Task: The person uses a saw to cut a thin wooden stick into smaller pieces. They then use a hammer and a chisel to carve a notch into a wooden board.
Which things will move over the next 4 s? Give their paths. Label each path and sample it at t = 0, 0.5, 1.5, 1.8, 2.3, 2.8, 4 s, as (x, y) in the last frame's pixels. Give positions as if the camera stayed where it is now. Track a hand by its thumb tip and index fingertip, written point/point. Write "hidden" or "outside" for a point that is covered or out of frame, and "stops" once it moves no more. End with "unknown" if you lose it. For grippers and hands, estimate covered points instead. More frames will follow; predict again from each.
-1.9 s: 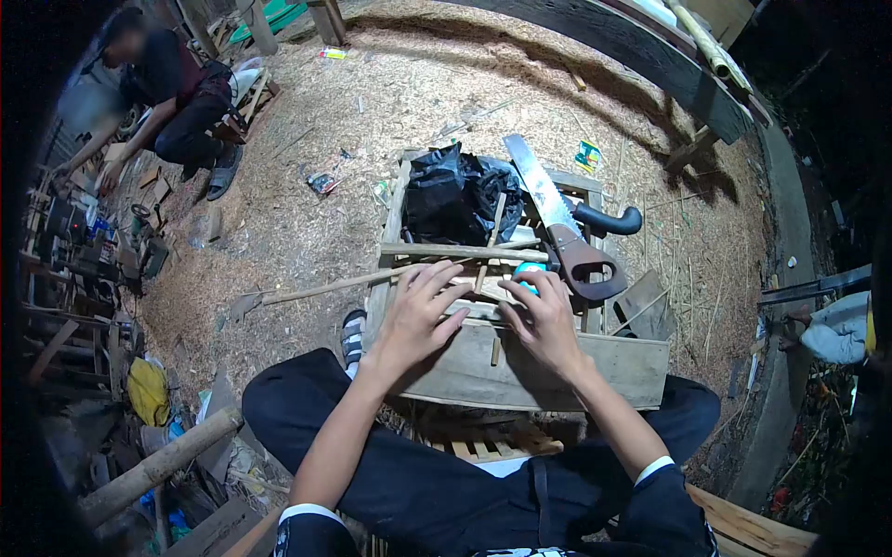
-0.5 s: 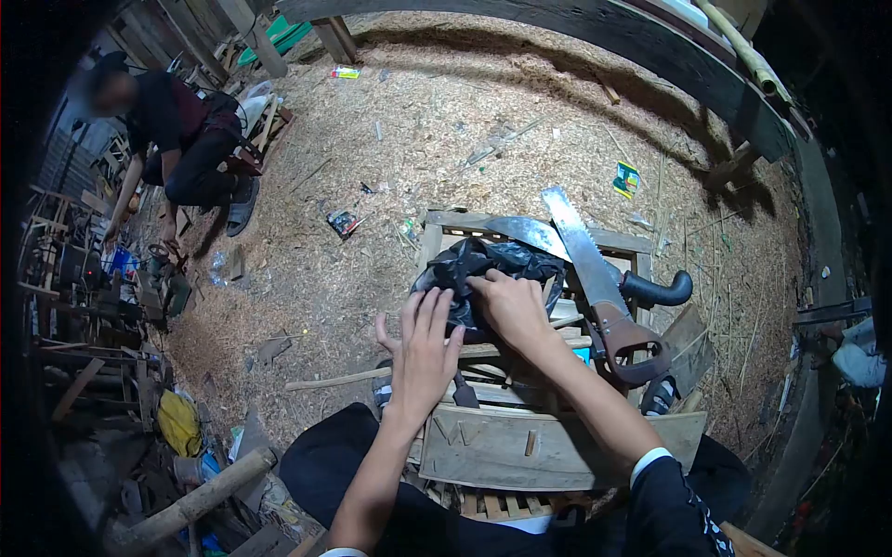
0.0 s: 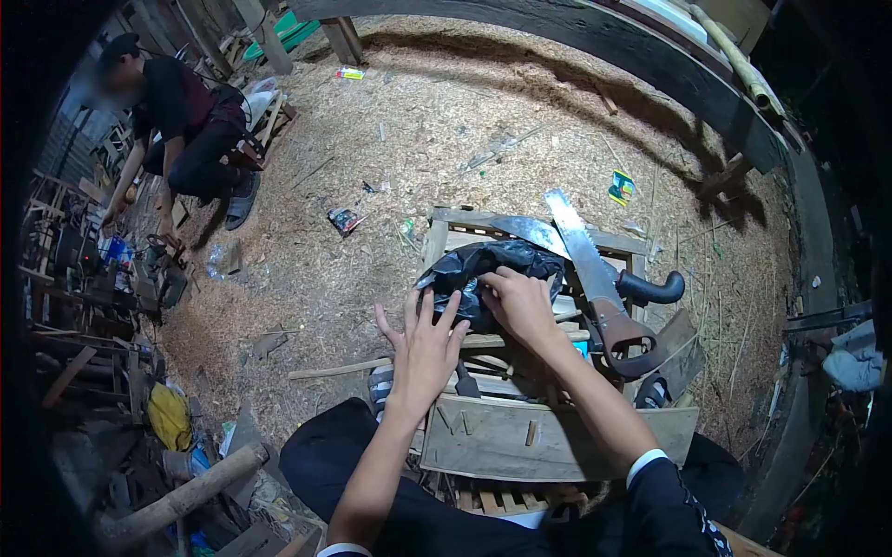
small metal nail: hidden (491, 303) (577, 450) (567, 447) (516, 415) (520, 418) (505, 412)
left hand: (464, 322)/(456, 291) (480, 333)/(476, 299) (570, 455)/(578, 444) (557, 448)/(567, 441) (511, 417)/(513, 406) (515, 423)/(516, 415) (502, 416)/(502, 410)
right hand: (487, 289)/(484, 280) (506, 317)/(500, 305) (584, 451)/(585, 441) (575, 453)/(576, 442) (536, 466)/(551, 406) (536, 481)/(538, 420) (556, 358)/(547, 337)

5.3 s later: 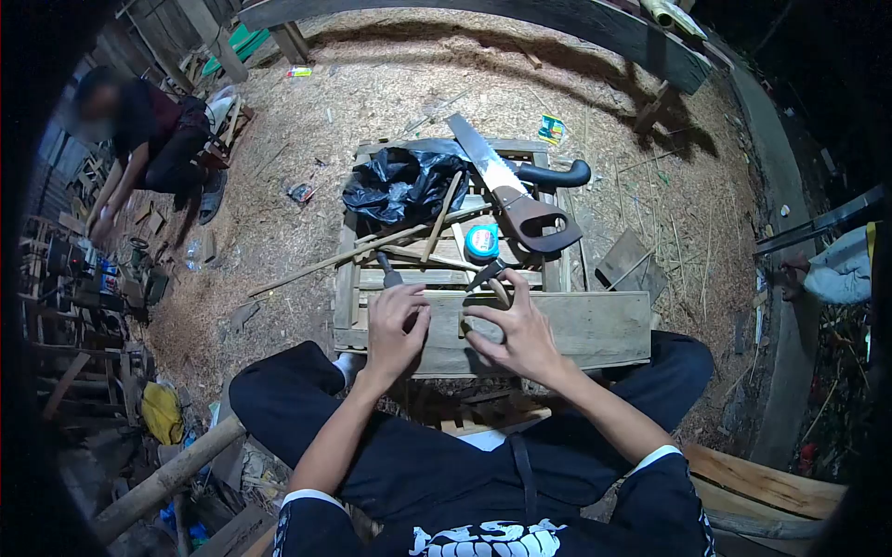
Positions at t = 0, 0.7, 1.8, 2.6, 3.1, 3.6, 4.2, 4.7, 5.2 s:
hammer with wooden handle: (499, 291) (465, 290) (444, 297) stops
short cut piece of stick: (461, 324) (428, 326) (410, 333) stops
small metal nail: hidden hidden hidden hidden hidden (390, 318) (402, 326) (412, 332) (414, 329)
left hand: (428, 307)/(424, 301) (417, 321)/(416, 307) (390, 328)/(388, 323) (399, 327)/(394, 320) (392, 319)/(390, 312) (385, 322)/(383, 312) (400, 331)/(397, 323) (411, 332)/(408, 326) (410, 332)/(408, 324)
right hand: (473, 334)/(472, 308) (443, 337)/(439, 307) (427, 339)/(419, 311) stops

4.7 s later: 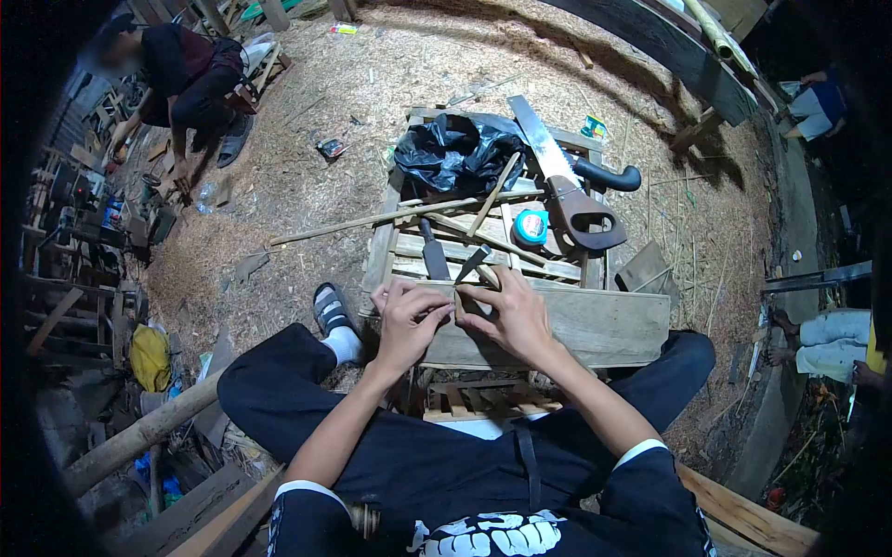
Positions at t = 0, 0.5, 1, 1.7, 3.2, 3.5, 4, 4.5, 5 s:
hammer with wooden handle: (489, 276) (489, 277) (489, 276) (489, 277) (490, 301) (479, 305) stops
right hand: (463, 318)/(463, 286) (465, 316)/(463, 286) (464, 316)/(463, 286) (463, 315)/(463, 286) (490, 307)/(488, 291) (479, 315)/(478, 289) stops

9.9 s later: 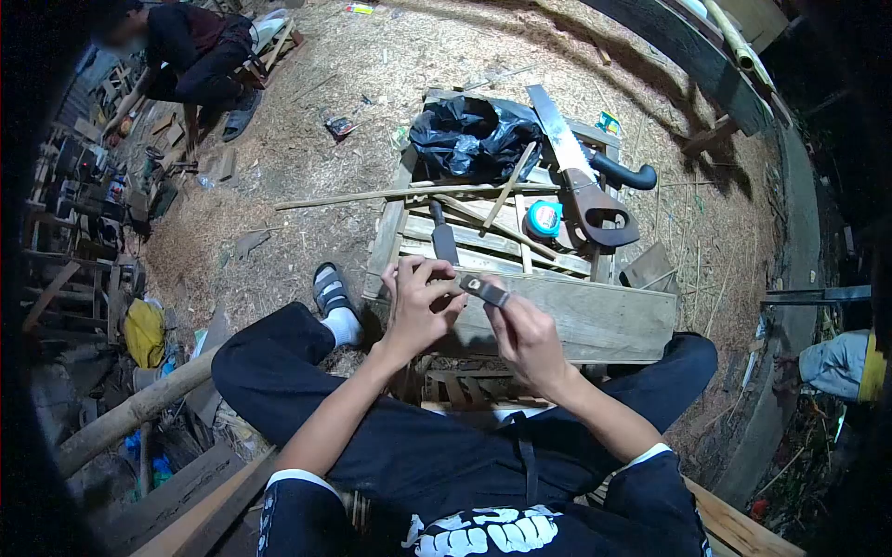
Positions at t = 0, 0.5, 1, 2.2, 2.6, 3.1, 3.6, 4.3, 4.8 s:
hammer with wooden handle: (495, 297) (489, 296) (510, 285) (505, 286) (502, 289) (488, 293) stops
left hand: (462, 299)/(457, 290) (454, 300)/(457, 290) (460, 298)/(457, 287) (459, 309)/(463, 269) stops
right hand: (485, 308)/(485, 273) (485, 308)/(482, 274) (506, 291)/(501, 261) (501, 299)/(507, 271) (499, 301)/(503, 274) (490, 306)/(488, 279) (488, 306)/(488, 278) (489, 310)/(483, 279) (488, 315)/(478, 279)

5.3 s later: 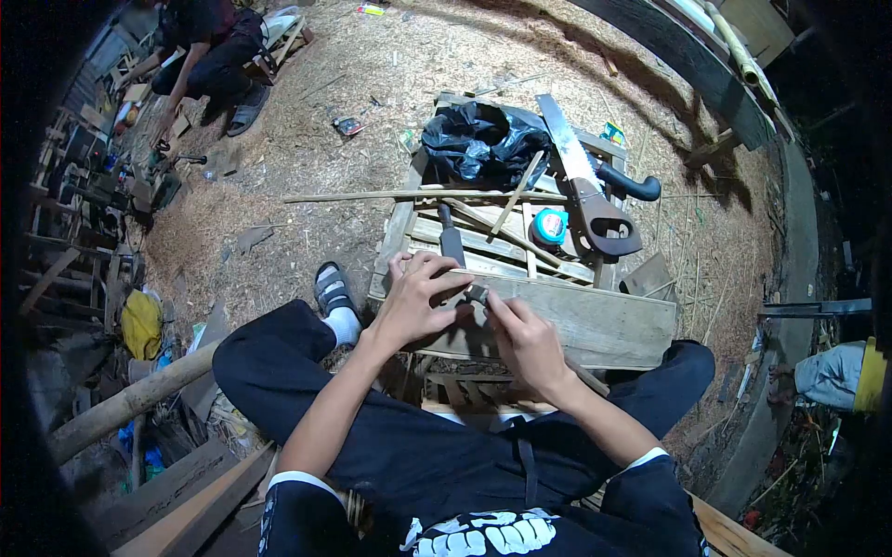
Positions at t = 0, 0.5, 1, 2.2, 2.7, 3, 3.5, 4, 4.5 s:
hammer with wooden handle: (486, 299) (486, 301) (503, 286) (497, 272) (493, 273) (491, 278) (494, 285) (496, 290) (497, 295)
right hand: (493, 318)/(485, 281) (491, 319)/(485, 284) (499, 304)/(502, 274) (503, 284)/(502, 262) (497, 276)/(496, 265) (496, 283)/(493, 269) (495, 298)/(491, 273) (495, 304)/(488, 276) (495, 307)/(486, 275)

